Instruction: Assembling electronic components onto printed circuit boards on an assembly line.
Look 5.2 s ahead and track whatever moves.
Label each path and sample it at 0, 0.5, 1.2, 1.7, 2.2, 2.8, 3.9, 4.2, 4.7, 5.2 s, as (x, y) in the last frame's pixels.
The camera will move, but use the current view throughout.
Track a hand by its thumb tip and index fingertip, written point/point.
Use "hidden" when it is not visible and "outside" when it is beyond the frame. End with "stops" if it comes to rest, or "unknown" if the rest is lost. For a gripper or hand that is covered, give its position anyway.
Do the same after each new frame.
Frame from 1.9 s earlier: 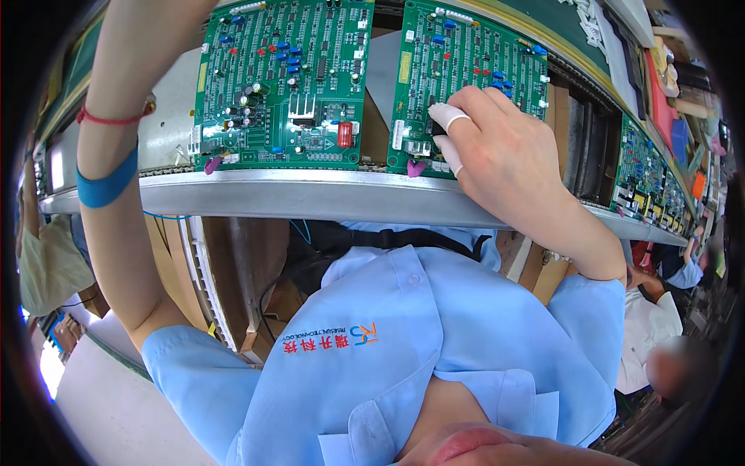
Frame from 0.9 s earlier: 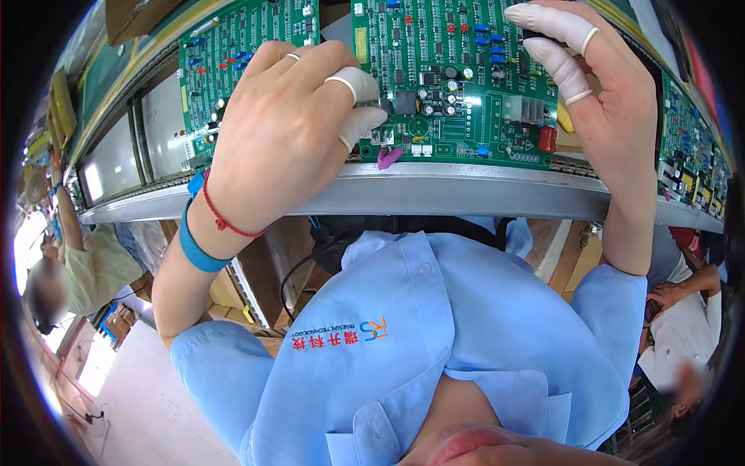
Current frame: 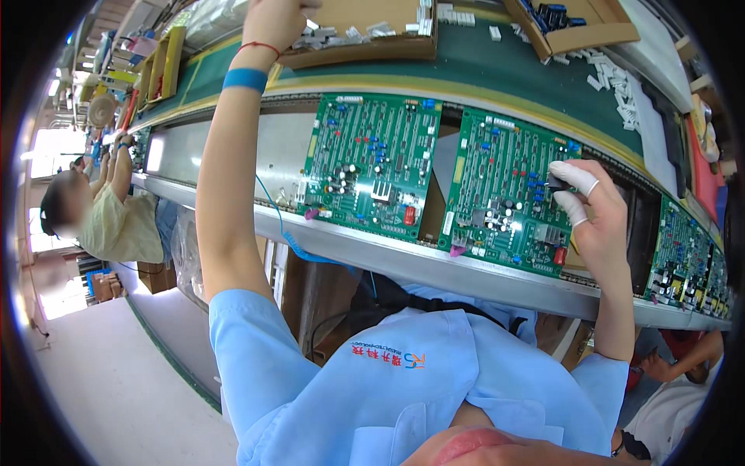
black cube relay: (556, 183) (534, 160) (516, 139) (504, 139) (499, 141) (321, 178) stops
small white connector: hidden hidden (295, 171) (308, 180) (304, 184) (307, 178) stops
left hand: (310, 11)/(310, 5) (295, 14)/(296, 8) (289, 168)/(288, 161) (300, 179)/(301, 169) (301, 182)/(303, 175) (264, 177)/(262, 163) (270, 330)/(268, 326) (269, 340)/(265, 331) (258, 334)/(257, 331) (236, 313)/(230, 306)
right hand: (563, 198)/(557, 172) (532, 176)/(536, 155) (520, 154)/(508, 125) (508, 155)/(494, 128) (507, 154)/(491, 127) (335, 178)/(307, 166) (462, 144)/(440, 110) (549, 160)/(538, 125) (620, 166)/(619, 139) (595, 40)/(597, 27)

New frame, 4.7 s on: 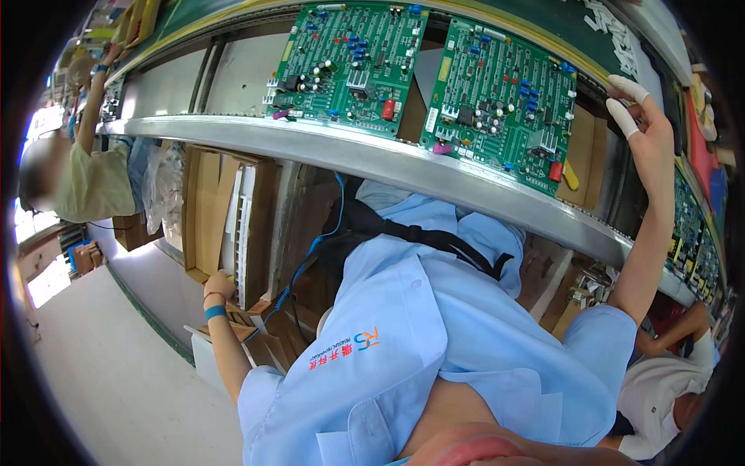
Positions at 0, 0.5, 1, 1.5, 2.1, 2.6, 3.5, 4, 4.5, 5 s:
black cylindrical capacitor: hidden hidden hidden outside outside (505, 126) (467, 137) stops
black cylindrical capacitor: hidden hidden hidden outside (624, 19) (560, 135) (567, 124) (571, 118) (569, 100) (567, 83)
small white connector: hidden hidden hidden hidden hidden hidden (433, 58) (465, 112) (484, 156) (483, 157)
left hand: (228, 281)/(226, 279) (203, 258)/(198, 252) (295, 10)/outside outside outside (469, 36)/(469, 27) (432, 66)/(428, 57) (445, 112)/(456, 96) (469, 147)/(473, 137) (463, 148)/(471, 139)
right hand: (612, 104)/(612, 79) outside outside unknown

